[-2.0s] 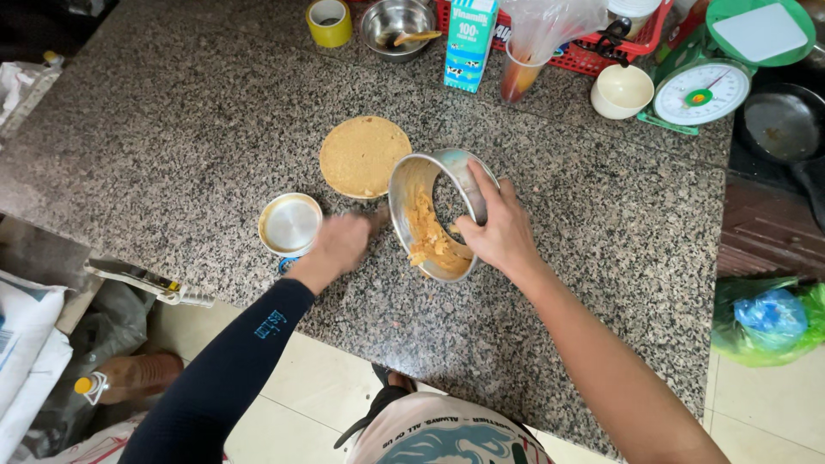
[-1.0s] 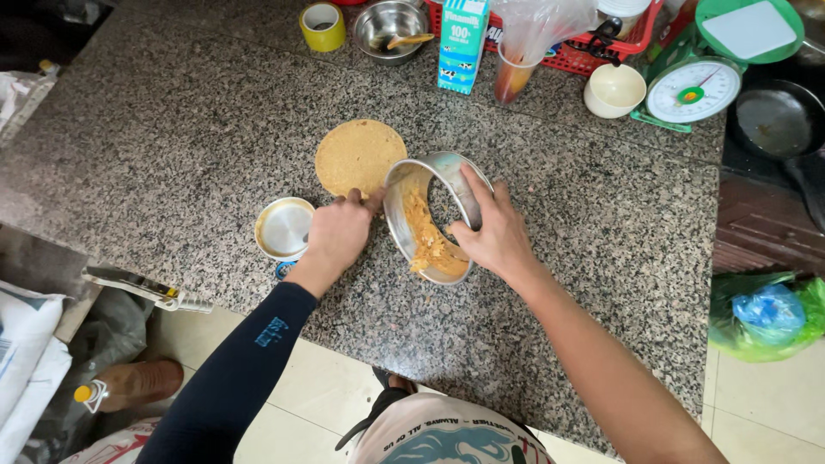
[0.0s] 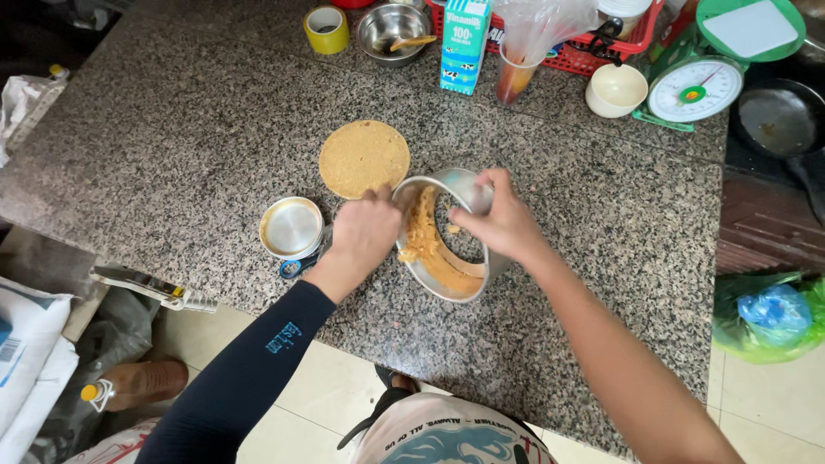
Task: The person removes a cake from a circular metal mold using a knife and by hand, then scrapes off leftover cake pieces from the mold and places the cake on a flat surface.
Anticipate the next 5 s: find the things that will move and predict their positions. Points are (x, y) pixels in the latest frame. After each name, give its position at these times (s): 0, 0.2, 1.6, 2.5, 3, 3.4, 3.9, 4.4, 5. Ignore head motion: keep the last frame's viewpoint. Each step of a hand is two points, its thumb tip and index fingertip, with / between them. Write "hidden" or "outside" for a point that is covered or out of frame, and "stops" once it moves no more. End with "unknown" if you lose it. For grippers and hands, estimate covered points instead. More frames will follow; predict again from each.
thin metal knife: hidden hidden (388, 202) (378, 201) (382, 236) (393, 254) (381, 201) (405, 198) (407, 210)
left hand: (385, 217)/(391, 201) (392, 210)/(411, 177) (368, 225)/(379, 207) (355, 223)/(386, 202) (353, 252)/(390, 223) (364, 254)/(399, 240) (366, 223)/(391, 200) (395, 220)/(398, 208) (393, 218)/(395, 209)
right hand: (457, 214)/(487, 177) (458, 226)/(475, 161) (459, 236)/(479, 171) (463, 232)/(479, 169) (463, 228)/(480, 166) (463, 229)/(478, 166) (463, 231)/(478, 170) (459, 232)/(481, 170) (465, 225)/(494, 191)

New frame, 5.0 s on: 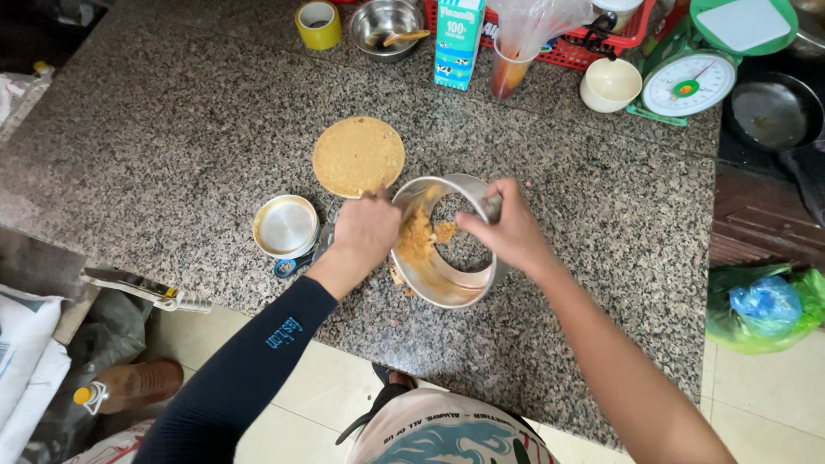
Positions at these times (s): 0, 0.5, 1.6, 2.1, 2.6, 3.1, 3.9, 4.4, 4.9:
round metal cake mold ring: (447, 240) (438, 224) stops
thin metal knife: (402, 207) (403, 217) (407, 249) (406, 235) (387, 209) (389, 192) (382, 197) (391, 236) (383, 223)
left hand: (389, 216)/(390, 207) (388, 241)/(384, 233) (388, 257)/(415, 243) (390, 254)/(405, 247) (367, 230)/(393, 206) (362, 219)/(386, 191) (358, 230)/(386, 196) (359, 259)/(392, 225) (363, 249)/(391, 229)
right hand: (461, 222)/(490, 188) (453, 232)/(475, 167) (459, 231)/(487, 169) (460, 233)/(487, 168) (463, 232)/(485, 167) (459, 232)/(477, 166) stops

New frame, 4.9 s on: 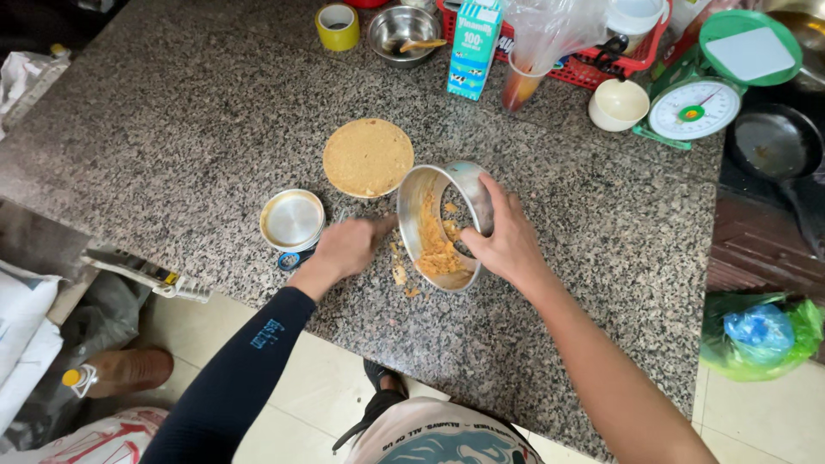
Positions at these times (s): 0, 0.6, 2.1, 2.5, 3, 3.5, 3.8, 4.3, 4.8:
round metal cake mold ring: (446, 224) (448, 225) (455, 248) (444, 231) stops
thin metal knife: (392, 222) (399, 244) hidden (406, 248) (396, 230) (401, 196) (405, 238) (416, 216) (408, 211)
left hand: (371, 245)/(399, 228) (381, 260)/(415, 239) (394, 221)/(424, 190) (387, 257)/(401, 248) (378, 239)/(406, 225) (371, 212)/(401, 187) (383, 250)/(386, 237) (393, 232)/(392, 228) (387, 236)/(386, 230)
right hand: (470, 234)/(487, 173) (471, 241)/(490, 176) (470, 232)/(499, 191) (463, 247)/(498, 188) (464, 242)/(495, 185) stops

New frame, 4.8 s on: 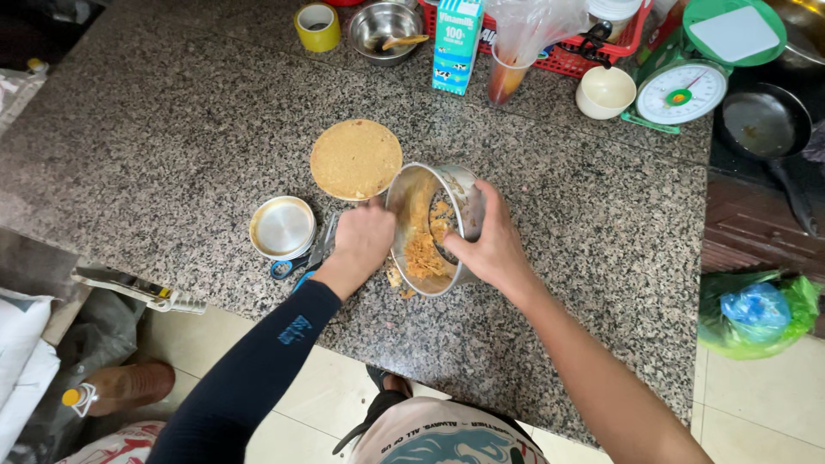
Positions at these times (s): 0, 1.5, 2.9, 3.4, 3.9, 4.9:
round metal cake mold ring: (436, 228) (472, 216) (134, 152) stops
thin metal knife: (400, 213) (363, 247) (50, 161) (303, 138) (303, 127) (455, 256)
round cake-covered mold base: (356, 160) (356, 160) (373, 166) (375, 172) (372, 174) (506, 209)
left hand: (380, 239)/(378, 233) (359, 262)/(350, 240) (82, 170)/(54, 175) (307, 152)/(304, 158) (301, 146)/(297, 147) (452, 279)/(454, 258)
right hand: (448, 239)/(483, 180) (474, 263)/(463, 216) (361, 144)/(390, 134) (394, 159)/(424, 155) (392, 155)/(393, 160) (519, 226)/(502, 214)

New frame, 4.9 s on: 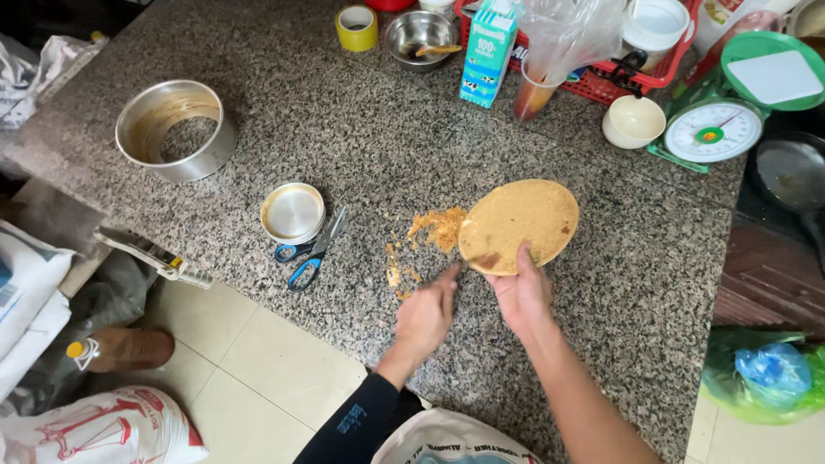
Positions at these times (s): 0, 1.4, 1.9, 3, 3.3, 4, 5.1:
thin metal knife: (459, 264) (458, 276) (488, 283) (443, 262) (457, 272) (434, 256) (474, 275)
round cake-covered mold base: (518, 227) (523, 237) (526, 233) (515, 251) (511, 254) (498, 261) (544, 234)
left hand: (453, 286)/(458, 266) (450, 298)/(463, 279) (468, 304)/(482, 280) (429, 285)/(441, 268) (436, 299)/(457, 277) (448, 270)/(448, 284) (463, 301)/(465, 287)
right hand: (527, 245)/(513, 231) (549, 247)/(530, 233) (549, 249)/(525, 236) (548, 259)/(523, 249) (550, 260)/(524, 252) (543, 250)/(516, 246) (558, 249)/(534, 232)

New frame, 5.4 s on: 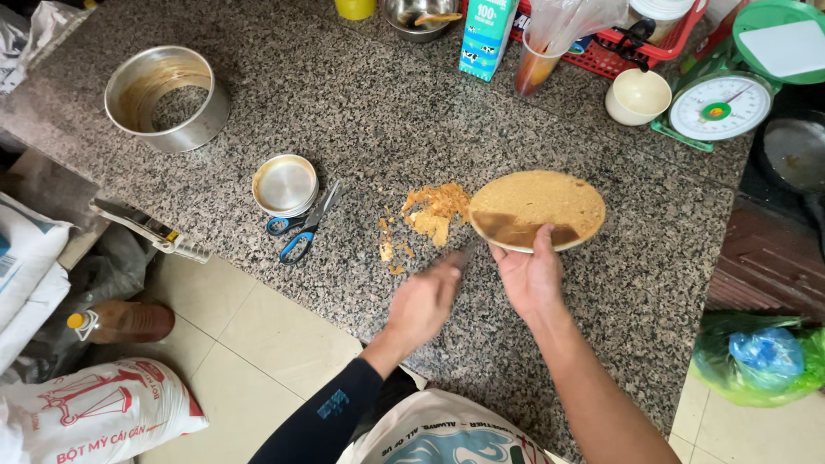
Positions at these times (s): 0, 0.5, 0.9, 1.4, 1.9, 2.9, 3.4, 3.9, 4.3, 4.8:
thin metal knife: (463, 255) (465, 242) (454, 252) (476, 253) (478, 254) (486, 249) (443, 240) (456, 256) (440, 236) (433, 248)
round cake-covered mold base: (536, 211) (536, 214) (533, 206) (529, 212) (527, 212) (529, 206) (519, 208) (516, 215) (514, 220) (515, 228)
left hand: (457, 269)/(459, 253) (454, 267)/(457, 247) (447, 261)/(453, 248) (448, 265)/(455, 250) (448, 266)/(455, 249) (463, 268)/(464, 259) (443, 261)/(440, 258) (444, 261)/(446, 252) (434, 257)/(431, 252) (425, 271)/(426, 266)
right hand: (553, 223)/(528, 206) (555, 222)/(529, 204) (555, 224)/(533, 211) (563, 225)/(536, 213) (564, 225)/(536, 213) (538, 224)/(528, 209) (536, 226)/(526, 214) (541, 225)/(523, 217) (542, 229)/(528, 217) (546, 230)/(528, 220)

